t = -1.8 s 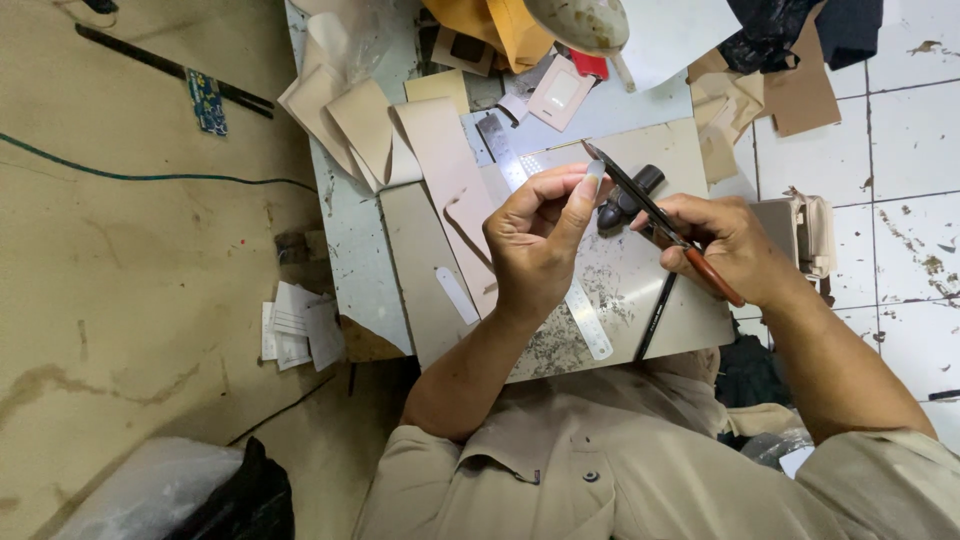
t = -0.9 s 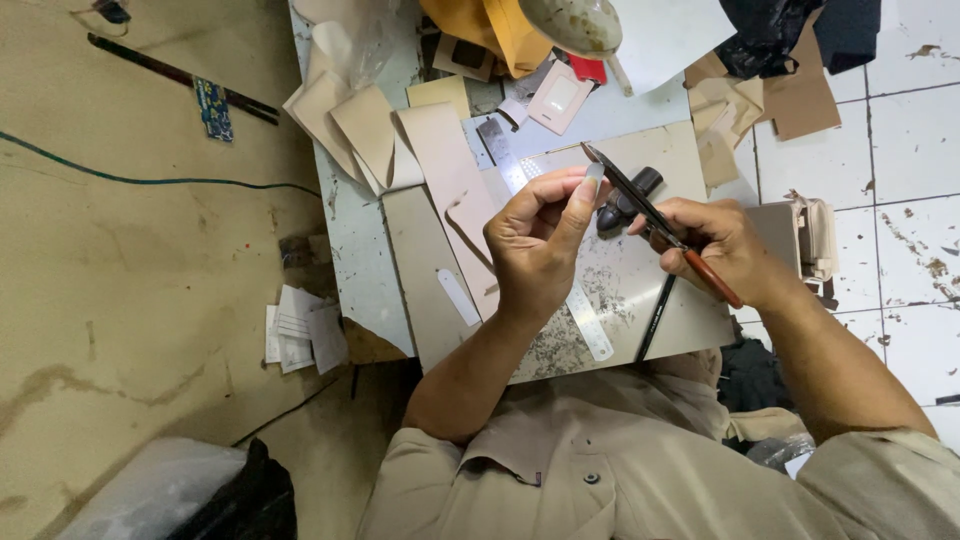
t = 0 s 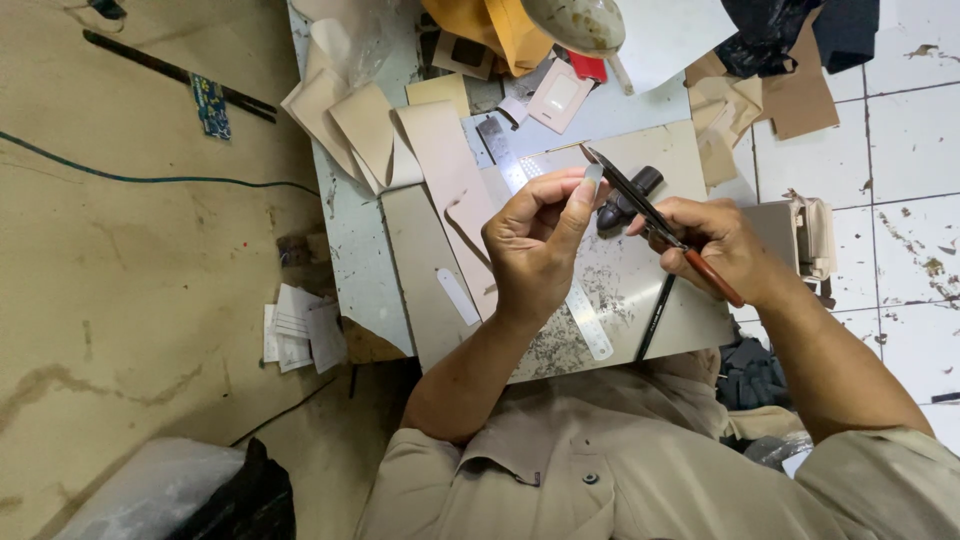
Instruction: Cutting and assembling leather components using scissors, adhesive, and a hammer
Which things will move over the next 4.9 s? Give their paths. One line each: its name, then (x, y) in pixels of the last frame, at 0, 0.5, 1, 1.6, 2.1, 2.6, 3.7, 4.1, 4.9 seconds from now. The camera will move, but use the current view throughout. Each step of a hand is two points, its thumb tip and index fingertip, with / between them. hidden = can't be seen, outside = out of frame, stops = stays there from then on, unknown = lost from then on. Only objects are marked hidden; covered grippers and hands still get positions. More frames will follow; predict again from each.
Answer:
red-handled scissors: (662, 226) (658, 227) (655, 225) (656, 227) (657, 227) (656, 226) (676, 209) (658, 220) (624, 245)
small grey-white template strip: (591, 177) (588, 178) (585, 178) (586, 178) (587, 178) (587, 180) (565, 178) (562, 172) (549, 185)
left hand: (586, 188)/(585, 186) (583, 187)/(582, 185) (581, 186)/(580, 184) (582, 186)/(582, 184) (583, 187)/(583, 185) (580, 188)/(580, 186) (561, 187)/(562, 184) (556, 181)/(558, 174) (548, 201)/(547, 189)
right hand: (661, 254)/(643, 242) (656, 254)/(640, 241) (652, 255)/(640, 243) (652, 253)/(639, 242) (653, 255)/(639, 244) (653, 253)/(636, 242) (682, 224)/(654, 219) (664, 236)/(636, 231) (630, 261)/(604, 256)

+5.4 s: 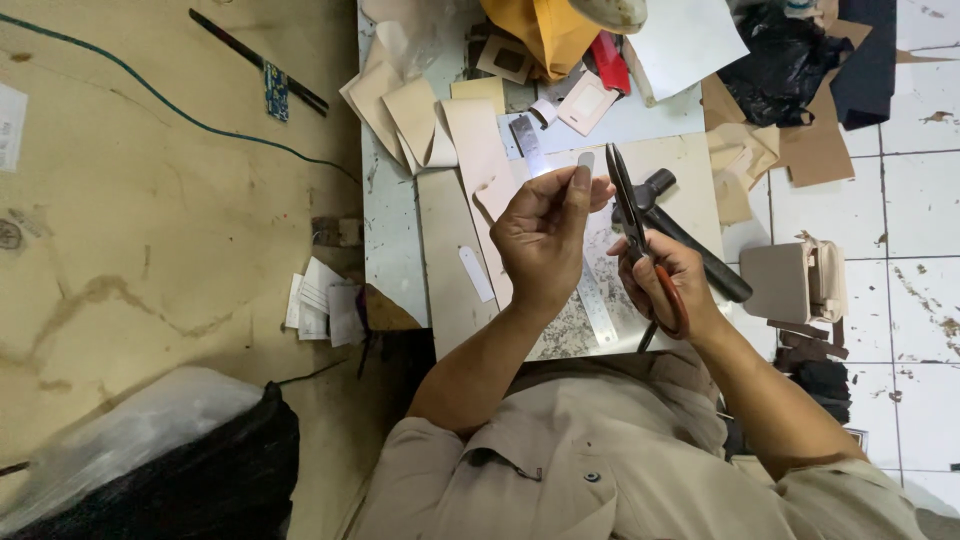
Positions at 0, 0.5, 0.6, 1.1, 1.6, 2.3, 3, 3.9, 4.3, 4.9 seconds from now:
red-handled scissors: (636, 243) (638, 244) (636, 242) (650, 232) (646, 240) (611, 288) (597, 307) (602, 309) (603, 308) (630, 278)
small grey-white template strip: (585, 165) (585, 176) (582, 182) (562, 227) (582, 263) (547, 241) (561, 245) (562, 244) (563, 244) (550, 236)
left hand: (583, 180)/(581, 173) (584, 191)/(573, 175) (584, 196)/(574, 181) (561, 241)/(555, 225) (573, 266)/(577, 255) (556, 255)/(549, 271) (563, 261)/(557, 273) (565, 261)/(559, 274) (564, 259)/(556, 273) (556, 246)/(553, 252)
right hand: (643, 256)/(618, 256) (642, 258)/(618, 255) (639, 259)/(615, 256) (621, 254)/(620, 233) (606, 266)/(621, 238) (618, 315)/(600, 292) (599, 345)/(589, 307) (600, 341)/(591, 306) (601, 337)/(592, 305) (626, 297)/(619, 279)

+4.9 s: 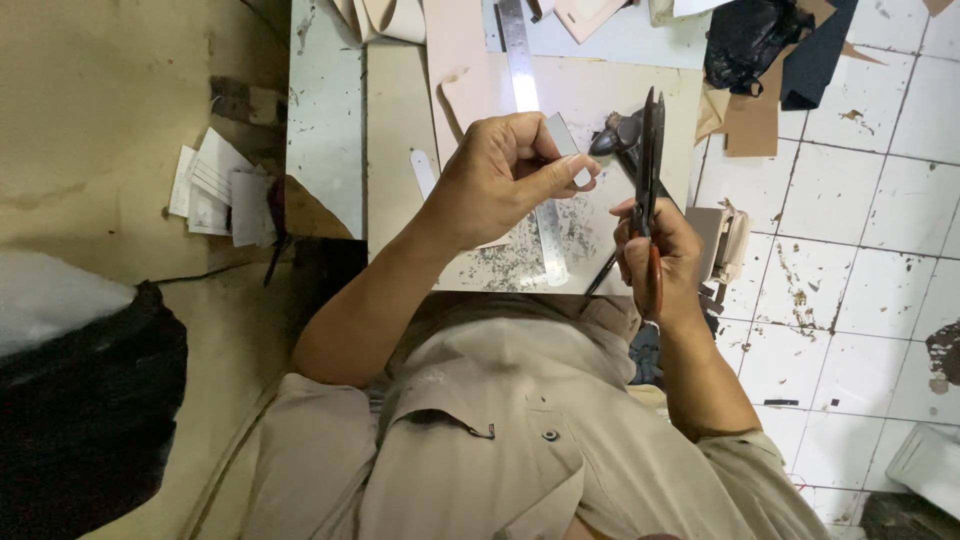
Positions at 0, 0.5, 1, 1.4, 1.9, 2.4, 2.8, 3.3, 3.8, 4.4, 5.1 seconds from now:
red-handled scissors: (645, 213) (641, 86) (598, 15) (599, 32) (582, 96) stops
small grey-white template strip: (567, 147) (540, 125) (493, 139) (471, 133) (451, 150) (471, 277) hidden hidden hidden hidden hidden
left hand: (579, 159)/(568, 167) (546, 138)/(539, 141) (506, 130)/(502, 95) (476, 129)/(468, 109) (448, 160)/(440, 135) (462, 194)/(452, 181) (402, 230)/(414, 240) (429, 292)/(440, 290) (456, 309)/(449, 321) (475, 309)/(469, 326) (469, 309)/(463, 325)
right hand: (631, 234)/(616, 213) (607, 110)/(633, 72) (584, 51)/(602, 24) (582, 57)/(603, 52) (472, 182)/(480, 149) (513, 157)/(508, 147) (534, 244)/(533, 235) (577, 318)/(574, 304) (629, 319)/(630, 306) (608, 307)/(608, 304) (590, 305)/(593, 299)

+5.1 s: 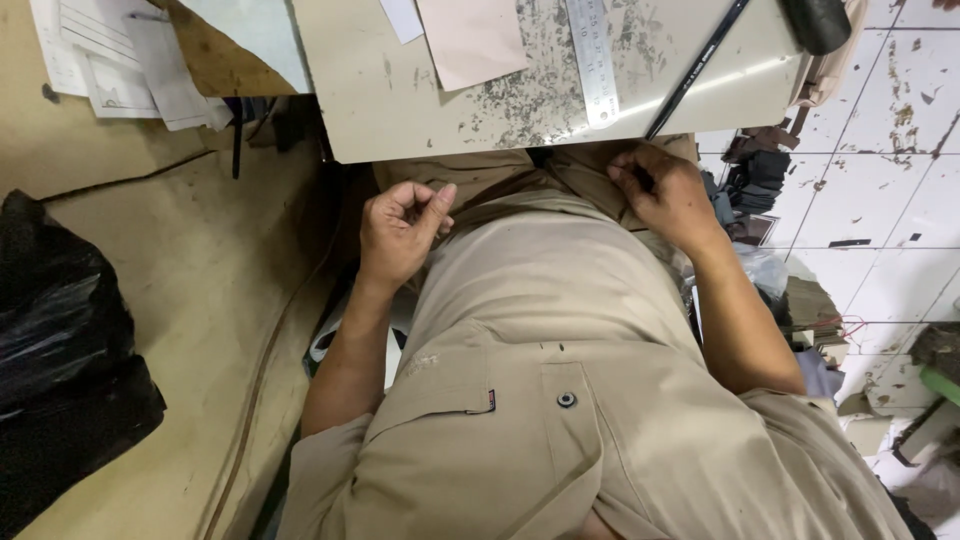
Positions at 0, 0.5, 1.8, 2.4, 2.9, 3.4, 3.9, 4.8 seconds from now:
small grey-white template strip: hidden hidden hidden hidden hidden (494, 151) (356, 16) outside
black pen: (696, 67) (696, 67) (696, 67) (696, 67) (696, 67) (588, 83) outside outside
left hand: (451, 191)/(446, 212) (451, 192)/(444, 212) (461, 172)/(455, 186) (467, 54)/(463, 45) (495, 58)/(501, 34) (475, 162)/(496, 147) outside outside
right hand: (616, 176)/(620, 167) (610, 176)/(613, 166) (621, 174)/(625, 162) (644, 208)/(647, 189) (683, 114)/(658, 78) (631, 56)/(628, 48) outside outside

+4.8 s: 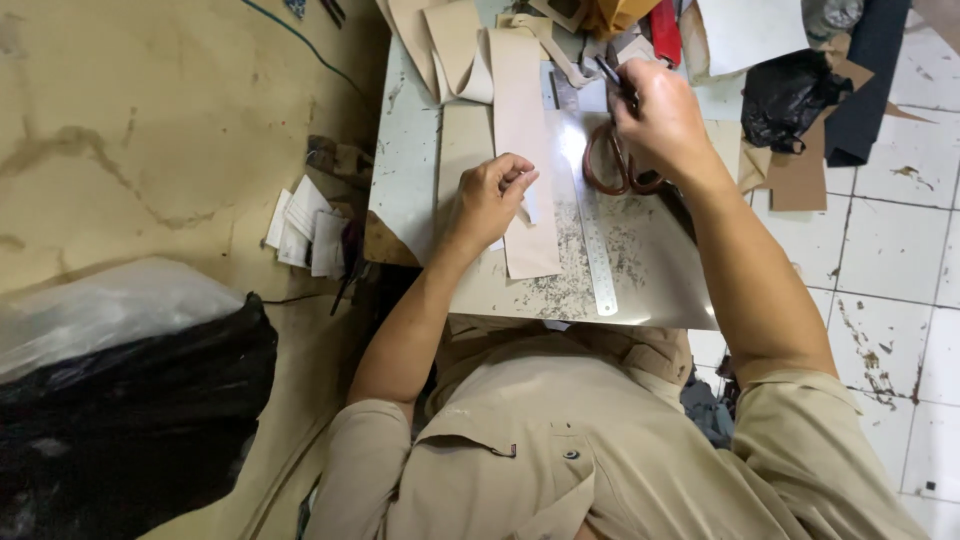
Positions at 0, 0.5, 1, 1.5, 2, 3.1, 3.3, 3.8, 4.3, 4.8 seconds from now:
small grey-white template strip: (526, 204) (538, 185) (540, 184) (539, 181) (533, 177) (472, 242) (419, 267) (170, 385) outside outside
white rounded template strip with hole: (497, 241) (497, 241) (497, 241) (497, 241) (497, 241) (456, 287) (449, 294) (161, 395) outside outside
black pen: (618, 83) (590, 45) (563, 25) (541, 39) (553, 96) stops
left hand: (531, 176)/(531, 174) (542, 168)/(538, 152) (540, 164)/(535, 140) (535, 160)/(530, 137) (525, 164)/(514, 142) (476, 240)/(471, 233) (405, 263)/(409, 272) (367, 399)/(366, 392) (390, 383)/(381, 387) (376, 385)/(384, 380)
right hand: (621, 98)/(620, 92) (612, 65)/(604, 44) (583, 42)/(576, 27) (580, 59)/(569, 30) (541, 198)/(540, 172) (485, 269)/(495, 265) (462, 305)/(471, 305) (207, 348)/(155, 363) outside outside

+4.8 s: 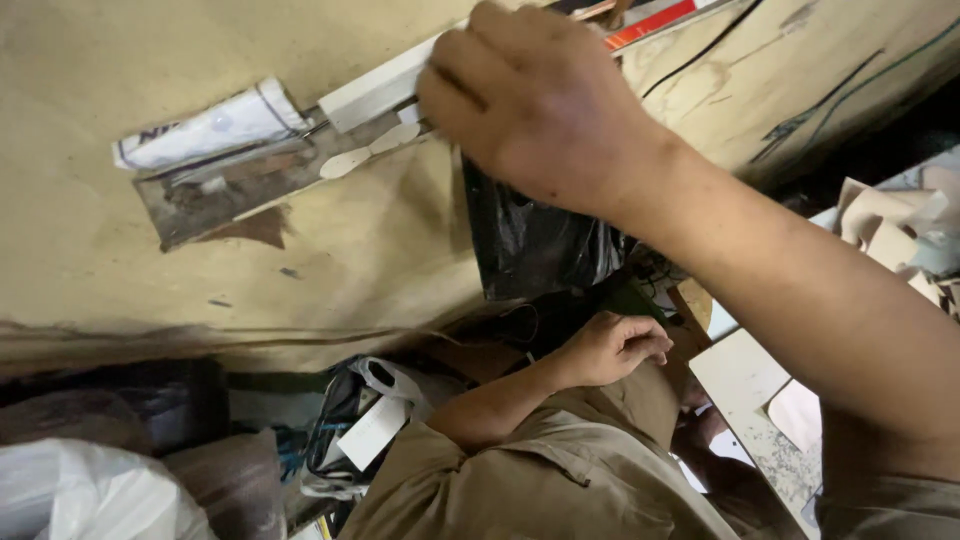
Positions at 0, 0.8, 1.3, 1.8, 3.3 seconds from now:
red-handled scissors: (885, 384) (885, 384) outside outside outside
black hammer: (888, 502) (888, 502) (888, 502) (888, 502) outside
long wide beige leather strip: (798, 411) (798, 411) (798, 411) (798, 411) outside
left hand: (665, 347)/(666, 349) (772, 375)/(738, 380) (868, 416)/(830, 422) (852, 356)/(864, 328) (927, 265)/(927, 251)
right hand: (437, 85)/(437, 71) outside outside outside outside

